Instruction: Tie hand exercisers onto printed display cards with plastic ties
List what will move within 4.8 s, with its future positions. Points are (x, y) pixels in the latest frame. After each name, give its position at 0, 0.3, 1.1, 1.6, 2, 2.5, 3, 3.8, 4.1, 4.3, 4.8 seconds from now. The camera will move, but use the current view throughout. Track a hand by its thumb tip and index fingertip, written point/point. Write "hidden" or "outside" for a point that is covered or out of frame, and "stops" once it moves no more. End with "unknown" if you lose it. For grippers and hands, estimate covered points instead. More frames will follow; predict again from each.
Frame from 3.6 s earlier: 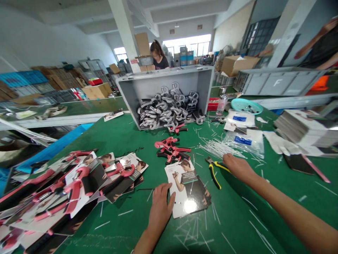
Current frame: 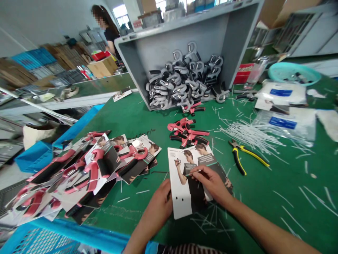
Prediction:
printed display card: (187, 181) (188, 180) (188, 180) (188, 183) (192, 180) (197, 188) (205, 195) (204, 195) (209, 194) (213, 192) (215, 199)
white plastic tie: (192, 174) (191, 174) (188, 179) (191, 189) hidden hidden hidden hidden hidden hidden hidden
white plastic tie: hidden hidden hidden hidden hidden (230, 130) (221, 152) (205, 179) (199, 170) (203, 163) (200, 166)
left hand: (177, 192)/(183, 185) (178, 188)/(184, 182) (177, 179)/(178, 171) (184, 185)/(184, 178) (185, 181)/(185, 173) (178, 179)/(178, 173) (180, 177)/(184, 177) (184, 176)/(188, 171) (187, 173)/(192, 173) (185, 175)/(189, 178) (186, 203)/(192, 199)
right hand: (195, 174)/(192, 174) (196, 174)/(192, 173) (190, 183)/(186, 181) (209, 164)/(204, 163) (224, 128)/(224, 130) (227, 123)/(226, 127) (225, 155)/(225, 153) (208, 183)/(203, 179) (200, 174)/(198, 174) (202, 168)/(202, 169) (201, 170)/(201, 171)

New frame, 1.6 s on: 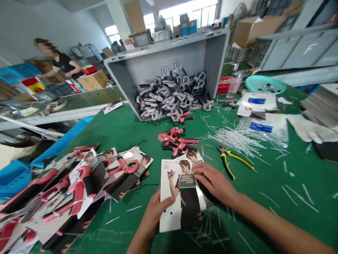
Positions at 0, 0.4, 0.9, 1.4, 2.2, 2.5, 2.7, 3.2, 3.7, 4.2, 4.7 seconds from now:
printed display card: (180, 194) (183, 190) (188, 198) (196, 204) (196, 205) (199, 204) (203, 200) (205, 208) (204, 217) (206, 220) (206, 226)
white plastic tie: hidden hidden (215, 137) (208, 159) (194, 188) (190, 179) (193, 171) (191, 175) (186, 187) (186, 189) (183, 195)
left hand: (175, 197)/(175, 189) (175, 192)/(176, 184) (169, 191)/(169, 184) (170, 189)/(175, 187) (175, 187)/(179, 181) (176, 184)/(182, 183) (175, 186)/(180, 188) (177, 216)/(183, 211) (182, 201)/(188, 197) (185, 204)/(187, 199) (181, 201)/(182, 196)
right hand: (198, 172)/(193, 171) (211, 136)/(211, 137) (212, 131)/(212, 135) (209, 163)/(210, 161) (196, 192)/(191, 189) (189, 183)/(187, 184) (191, 177)/(191, 178) (190, 179)/(191, 180) (188, 191)/(185, 191) (187, 195)/(185, 194) (186, 209)/(186, 210)

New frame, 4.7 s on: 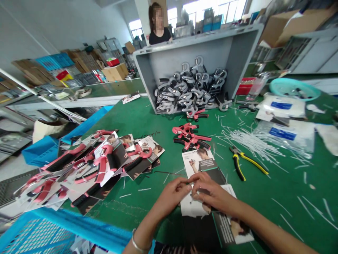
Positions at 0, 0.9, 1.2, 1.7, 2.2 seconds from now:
printed display card: (212, 215) (204, 179) stops
pink and black hand exerciser: (196, 140) (212, 144) (193, 166) (199, 174) (201, 174)
white plastic tie: (191, 186) (185, 190) (185, 190) (185, 190) hidden
left hand: (191, 188)/(191, 186) (175, 184)/(173, 178) (185, 168)/(185, 160) (190, 164)/(195, 163) (200, 167)/(202, 168)
right hand: (195, 195)/(195, 197) (218, 147)/(222, 148) (201, 169)/(208, 171) (209, 182)/(206, 176) (204, 174)/(204, 177)

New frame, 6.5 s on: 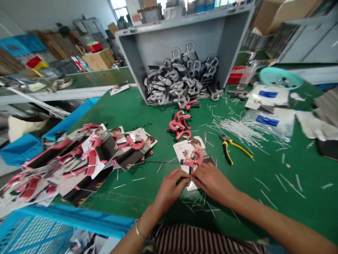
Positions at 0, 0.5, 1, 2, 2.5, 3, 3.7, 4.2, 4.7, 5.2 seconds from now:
printed display card: (194, 162) (192, 162) (193, 163) (195, 164) (198, 172) (162, 140) (193, 162) (192, 162) (192, 162) (189, 190)
pink and black hand exerciser: (194, 163) (193, 162) (193, 163) (192, 161) (197, 166) (160, 141) (189, 159) (188, 160) (189, 160) (192, 183)
yellow and black cutting pliers: (231, 147) (231, 147) (231, 147) (231, 147) (231, 147) (229, 147) (235, 161) (203, 163) (200, 160) (209, 182)
white plastic tie: (191, 178) (191, 178) (191, 177) (185, 178) (188, 176) (155, 159) hidden hidden hidden hidden
left hand: (188, 179)/(192, 180) (189, 179)/(192, 179) (188, 178)/(189, 178) (187, 182)/(187, 173) (185, 179)/(186, 175) (156, 164)/(148, 160) (184, 165)/(183, 163) (184, 166)/(182, 163) (184, 166)/(183, 163) (183, 182)/(182, 175)
right hand: (193, 177)/(195, 177) (193, 177)/(195, 178) (194, 176)/(196, 177) (187, 177)/(188, 179) (200, 178)/(198, 180) (226, 147)/(232, 141) (237, 152)/(217, 150) (210, 159)/(193, 154) (207, 157)/(193, 153) (221, 183)/(208, 184)

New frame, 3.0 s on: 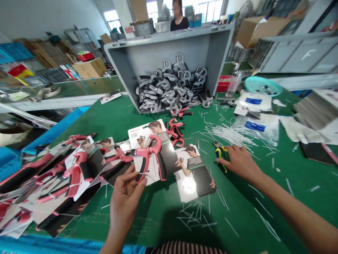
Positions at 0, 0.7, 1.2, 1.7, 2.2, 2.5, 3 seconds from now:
printed display card: (153, 152) (187, 173) (185, 173) (185, 173) (183, 206) (136, 150) (145, 152)
pink and black hand exerciser: (152, 153) (183, 170) (182, 171) (182, 171) (185, 197) (139, 151) (149, 154)
yellow and black cutting pliers: (222, 155) (227, 170) (197, 173) (194, 170) (203, 194) (195, 187) (178, 187)
left hand: (146, 178)/(138, 175) (177, 177)/(177, 174) (177, 178)/(176, 174) (177, 178)/(177, 174) (176, 197)/(175, 188) (141, 165)/(139, 160) (150, 168)/(146, 163)
right hand: (219, 155)/(225, 148) (229, 161)/(210, 160) (204, 169)/(186, 164) (200, 167)/(186, 163) (215, 195)/(203, 196) (193, 198)/(187, 189) (176, 191)/(174, 178)

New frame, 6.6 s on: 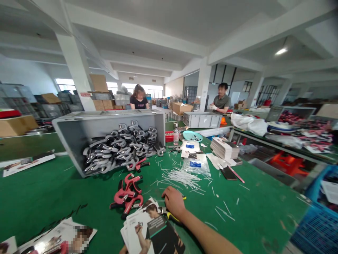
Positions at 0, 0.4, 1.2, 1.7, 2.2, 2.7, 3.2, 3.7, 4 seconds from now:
printed display card: hidden (150, 245) (144, 250) outside outside outside outside outside outside
white plastic tie: hidden hidden (169, 181) (154, 200) (136, 245) (133, 241) (129, 252) outside outside
right hand: (167, 196)/(162, 197) (170, 197)/(166, 199) (171, 181)/(171, 183) (149, 209)/(151, 210) (128, 253)/outside outside outside (130, 253)/outside outside

